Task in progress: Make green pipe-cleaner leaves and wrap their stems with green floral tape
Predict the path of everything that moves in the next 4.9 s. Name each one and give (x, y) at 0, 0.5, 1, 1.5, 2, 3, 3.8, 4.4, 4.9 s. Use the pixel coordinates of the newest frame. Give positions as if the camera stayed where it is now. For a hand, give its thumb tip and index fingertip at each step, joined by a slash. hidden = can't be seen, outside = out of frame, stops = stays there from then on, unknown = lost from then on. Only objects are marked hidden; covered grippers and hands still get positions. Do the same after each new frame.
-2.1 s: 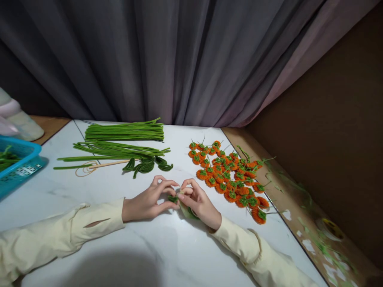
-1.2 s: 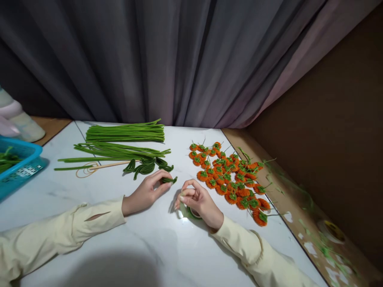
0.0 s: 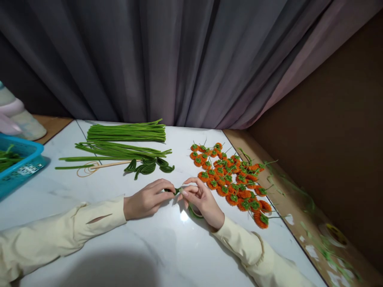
green pipe-cleaner leaf: (175, 191) (175, 193) (175, 195) stops
left hand: (165, 194)/(176, 199) (166, 194)/(178, 197) (168, 195)/(176, 198) (170, 198)/(178, 200) (168, 197)/(175, 198) (169, 194)/(177, 198) (177, 192)/(175, 197) stops
right hand: (183, 191)/(186, 186) (181, 194)/(182, 192) (181, 193)/(182, 193) (179, 199)/(181, 197) (181, 199)/(181, 199) (181, 199)/(181, 199) (182, 200)/(184, 198) (183, 199)/(184, 194) (183, 199)/(183, 195)

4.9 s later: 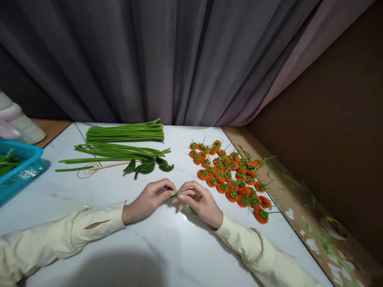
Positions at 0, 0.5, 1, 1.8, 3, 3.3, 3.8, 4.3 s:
green pipe-cleaner leaf: (175, 195) (173, 192) (174, 195) (173, 201) (174, 202) (173, 203) (176, 194) (170, 211)
left hand: (175, 190)/(175, 195) (173, 190)/(175, 194) (173, 189)/(176, 191) (180, 192)/(178, 195) (179, 195)/(177, 199) (178, 198)/(176, 201) (180, 197)/(182, 193) (176, 199)/(178, 202)
right hand: (181, 197)/(181, 193) (181, 196)/(181, 192) (180, 195)/(181, 194) (182, 196)/(182, 196) (180, 202)/(181, 200) (183, 202)/(181, 206) (183, 196)/(185, 202) (181, 200)/(181, 205)

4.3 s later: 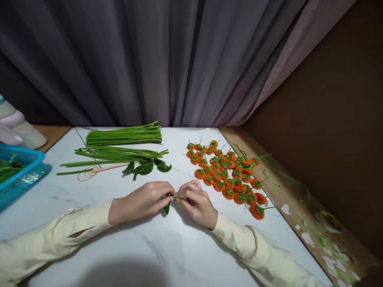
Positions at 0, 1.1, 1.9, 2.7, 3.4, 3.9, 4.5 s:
green pipe-cleaner leaf: (167, 208) (162, 218) (177, 192) (170, 197) (172, 201) hidden hidden
green floral tape roll: (190, 201) (198, 199) (188, 203) stops
left hand: (172, 196)/(174, 200) (164, 208)/(169, 208) (171, 201)/(172, 204) (174, 198)/(174, 205) (178, 193)/(173, 203) (169, 197)/(178, 199) (170, 197)/(176, 197)
right hand: (178, 198)/(178, 202) (175, 210)/(171, 210) (174, 199)/(179, 203) (178, 203)/(179, 205) (181, 197)/(178, 202) (178, 196)/(180, 199) (176, 196)/(177, 196)

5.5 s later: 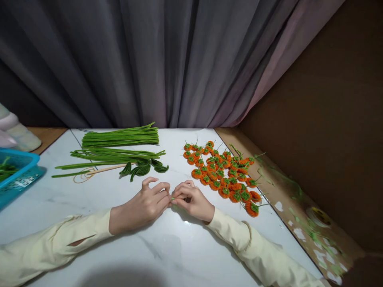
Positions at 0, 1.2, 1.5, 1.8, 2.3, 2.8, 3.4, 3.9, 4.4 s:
green pipe-cleaner leaf: hidden (162, 214) (161, 215) (161, 219) (158, 213) (161, 205) hidden hidden hidden
left hand: (169, 197)/(168, 203) (168, 208)/(168, 209) (166, 212)/(166, 214) (170, 214)/(165, 215) (168, 214)/(166, 219) (173, 199)/(168, 207) (170, 196)/(167, 206) (169, 196)/(166, 207) (168, 199)/(166, 207)
right hand: (170, 201)/(173, 201) (174, 205)/(168, 205) (173, 209)/(168, 212) (173, 206)/(168, 208) (169, 208)/(168, 210) (171, 199)/(173, 204) (170, 200)/(170, 203) (170, 201)/(171, 206) (172, 201)/(174, 209)

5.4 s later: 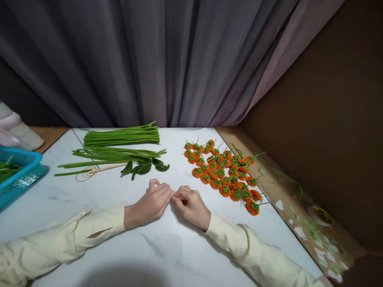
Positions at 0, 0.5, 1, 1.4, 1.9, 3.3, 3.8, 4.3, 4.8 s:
green pipe-cleaner leaf: hidden hidden hidden hidden hidden (174, 190) (172, 195) (170, 199) (171, 198)
left hand: (168, 194)/(168, 204) (169, 194)/(167, 203) (169, 195)/(168, 204) (170, 192)/(168, 202) (170, 194)/(168, 203) (169, 184)/(176, 190) (164, 188)/(168, 189) (170, 188)/(166, 191) (172, 183)/(166, 193)
right hand: (175, 197)/(176, 205) (175, 197)/(168, 198) (176, 196)/(170, 202) (174, 197)/(170, 198) (174, 196)/(169, 200) (174, 192)/(170, 188) (176, 195)/(169, 199) stops

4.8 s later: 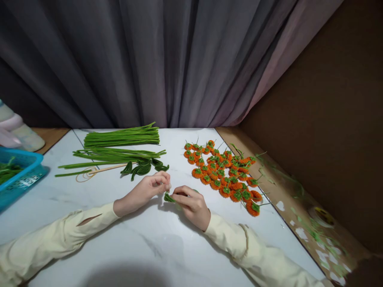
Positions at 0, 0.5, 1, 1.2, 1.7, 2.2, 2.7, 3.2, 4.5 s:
green pipe-cleaner leaf: (169, 199) (168, 199) (164, 204) (166, 198) (164, 201) (175, 188) (167, 195) (173, 193) (176, 200)
left hand: (171, 184)/(165, 193) (171, 188)/(162, 195) (167, 199)/(154, 211) (163, 191)/(152, 202) (165, 193)/(167, 198) (170, 193)/(163, 205) (169, 183)/(166, 192) (171, 189)/(171, 194) (166, 190)/(165, 200)
right hand: (178, 197)/(167, 201) (180, 197)/(169, 200) (176, 199)/(169, 200) (170, 205)/(166, 195) (167, 204)/(164, 197) (178, 197)/(169, 192) (182, 206)/(175, 217) (169, 196)/(171, 192) (171, 203)/(175, 201)

